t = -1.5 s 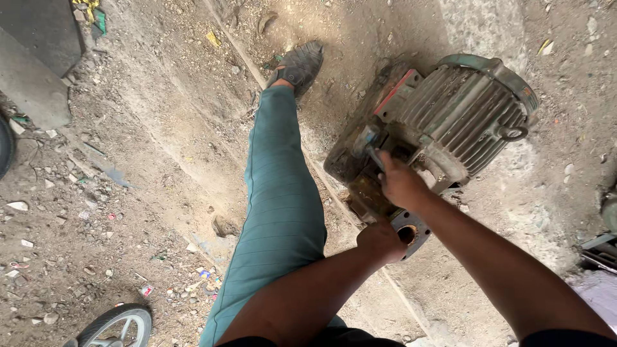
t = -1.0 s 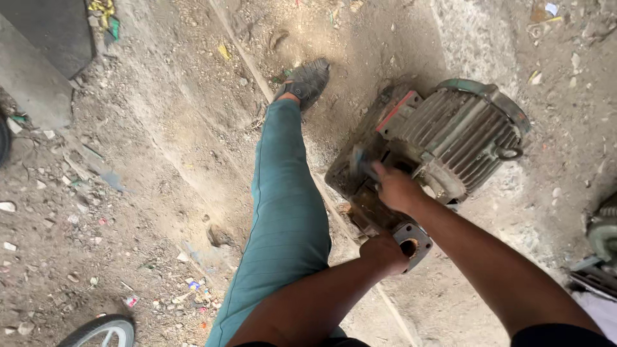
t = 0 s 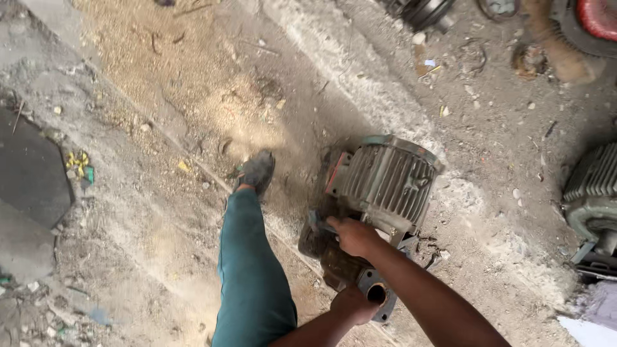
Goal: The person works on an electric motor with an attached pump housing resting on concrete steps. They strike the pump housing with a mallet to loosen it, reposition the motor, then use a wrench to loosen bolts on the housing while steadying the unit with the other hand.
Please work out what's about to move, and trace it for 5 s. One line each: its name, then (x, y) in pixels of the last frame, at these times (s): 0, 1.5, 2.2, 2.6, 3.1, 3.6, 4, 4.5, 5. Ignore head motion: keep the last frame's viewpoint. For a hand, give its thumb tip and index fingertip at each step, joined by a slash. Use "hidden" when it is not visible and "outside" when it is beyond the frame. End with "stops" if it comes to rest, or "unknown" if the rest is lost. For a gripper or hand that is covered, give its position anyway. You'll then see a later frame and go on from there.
electric motor with attached pump housing: (374, 207) (367, 203) (366, 203) (368, 202) (366, 199) (364, 196) (359, 192) (362, 195) (358, 190)
small hammer with dark metal handle: (335, 230) (387, 317) (394, 294) (422, 282) (376, 307) (404, 290) (375, 286) (369, 297) (393, 303)
left hand: (381, 305)/(354, 293) (395, 210)/(357, 193) (391, 193)/(350, 147) (392, 193)/(352, 147) (390, 192)/(351, 146) (386, 190)/(348, 142) (378, 187)/(341, 137) (380, 187)/(344, 138) (375, 181)/(343, 131)
right hand: (344, 243)/(329, 220) (387, 319)/(382, 329) (396, 292)/(393, 299) (413, 286)/(405, 296) (392, 299)/(389, 305) (401, 293)/(393, 301) (377, 287)/(367, 297) (373, 293)/(366, 296) (392, 291)/(383, 304)

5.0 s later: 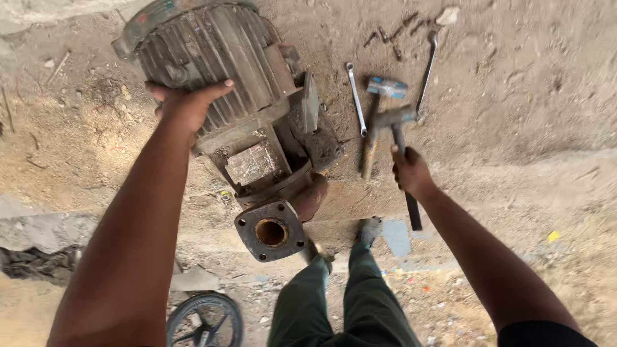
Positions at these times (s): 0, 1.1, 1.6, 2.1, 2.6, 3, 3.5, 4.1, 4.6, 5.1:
small hammer with dark metal handle: (402, 154) (340, 181) (348, 177) (349, 186) (383, 183) (375, 204) (379, 236) (358, 154) (325, 150) (313, 132)
left hand: (227, 88)/(138, 88) (197, 79)/(170, 76) (207, 84)/(151, 79) (221, 87)/(143, 80) (226, 86)/(135, 86) (229, 82)/(135, 81) (251, 74)/(203, 61) (260, 57)/(183, 60) (257, 59)/(189, 57) (261, 64)/(220, 56)
right hand: (390, 145)/(394, 162) (334, 175)/(331, 189) (346, 174)/(346, 184) (351, 188)/(349, 199) (387, 175)/(384, 184) (377, 192)/(376, 196) (379, 240)/(384, 249) (351, 162)/(373, 161) (310, 142)/(319, 147) (306, 143)/(329, 143)

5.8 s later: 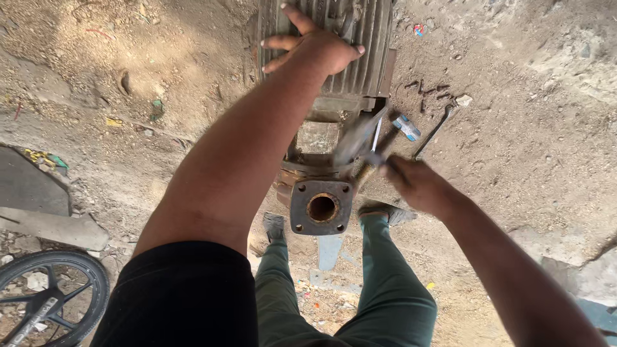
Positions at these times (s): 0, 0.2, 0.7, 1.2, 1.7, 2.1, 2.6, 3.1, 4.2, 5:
electric motor with attached pump housing: (325, 89) (325, 89) (316, 86) (317, 89) (320, 100) (320, 100) (328, 91) (341, 84) (341, 88) (343, 82)
small hammer with dark metal handle: (388, 167) (399, 164) (393, 227) (355, 242) (377, 257) (300, 252) (199, 271) (232, 210) (232, 184) (262, 209)
left hand: (360, 47)/(281, 4) (357, 46)/(281, 6) (343, 48)/(293, 13) (338, 37)/outside (316, 103)/(280, 65) (302, 263)/(309, 244) (210, 267)/(212, 275) (229, 231)/(232, 237) (234, 205)/(242, 218) (243, 220)/(254, 228)
right hand: (383, 168)/(391, 173) (391, 170)/(398, 173) (387, 218)/(384, 229) (349, 232)/(348, 233) (366, 264)/(367, 258) (302, 280)/(301, 254) outside outside outside outside

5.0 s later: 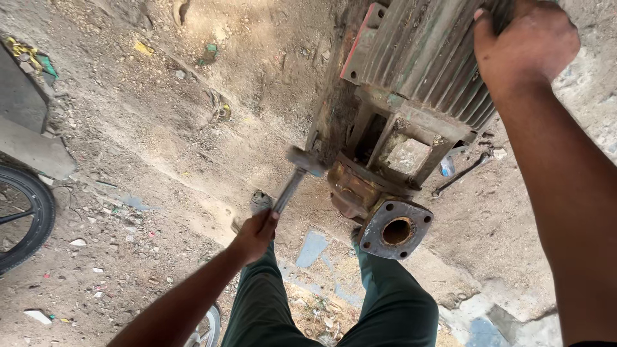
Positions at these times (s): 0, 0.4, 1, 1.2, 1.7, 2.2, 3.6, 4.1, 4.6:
small hammer with dark metal handle: (284, 198) (271, 191) (277, 184) (247, 176) (275, 179) (267, 160) (278, 197) (264, 159) (288, 213)
left hand: (262, 204)/(269, 215) (265, 201)/(267, 207) (276, 199)/(278, 210) (248, 184)/(255, 198) (272, 185)/(267, 199) (261, 170)/(261, 181) (268, 205)/(263, 218) (262, 178)/(267, 197) (284, 220)/(276, 237)
right hand: (486, 22)/(518, 26) (489, 18)/(523, 20) (494, 10)/(529, 12) (493, 9)/(531, 12) (491, 12)/(529, 10) (489, 13)/(522, 9) (494, 8)/(515, 21) (496, 8)/(523, 17) (490, 14)/(523, 1)

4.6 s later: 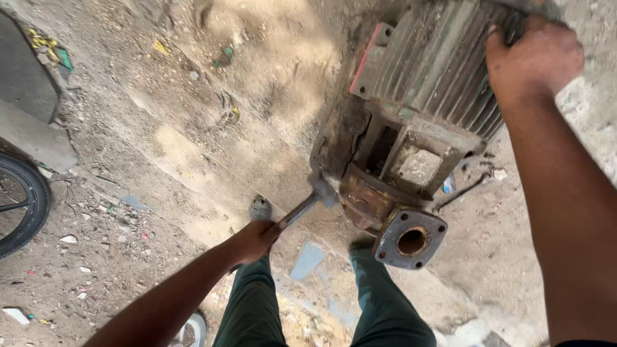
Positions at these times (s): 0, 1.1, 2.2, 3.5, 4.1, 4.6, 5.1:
electric motor with attached pump housing: (427, 116) (413, 121) (405, 106) (428, 124) stops
small hammer with dark metal handle: (289, 218) (377, 315) (477, 221) stops
blue-headed sledge hammer with wooden handle: (447, 186) (447, 186) (447, 186) (436, 256) (511, 215) (606, 158) (571, 157)
left hand: (285, 224)/(275, 242) (360, 301)/(348, 271) (448, 39)/outside (470, 74)/(430, 7) (465, 83)/(440, 17) (468, 87)/(443, 14) (474, 87)/(446, 16)
right hand: (497, 36)/(529, 26) (342, 284)/(338, 281) (387, 198)/(397, 200) (410, 261)/(411, 253) (462, 235)/(474, 210) (535, 182)/(537, 167) (499, 181)/(507, 172)

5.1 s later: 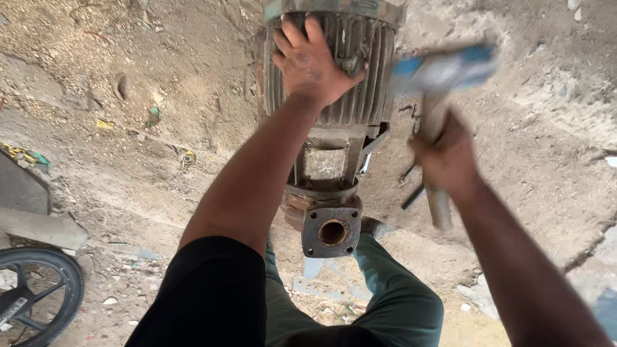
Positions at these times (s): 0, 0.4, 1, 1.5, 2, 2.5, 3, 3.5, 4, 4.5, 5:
blue-headed sledge hammer with wooden handle: (434, 120) (435, 130) (392, 176) (413, 134) (424, 131) (377, 194) (402, 180) (440, 154) (456, 126) (419, 147) (365, 196)
right hand: (407, 151)/(416, 139) (407, 161)/(413, 147) (390, 189)/(386, 169) (400, 168)/(394, 147) (399, 143)/(406, 123) (403, 176)/(405, 161) (406, 196)/(406, 178) (420, 180)/(423, 158) (427, 155)/(435, 145) (396, 174)/(404, 159) (370, 208)/(372, 188)

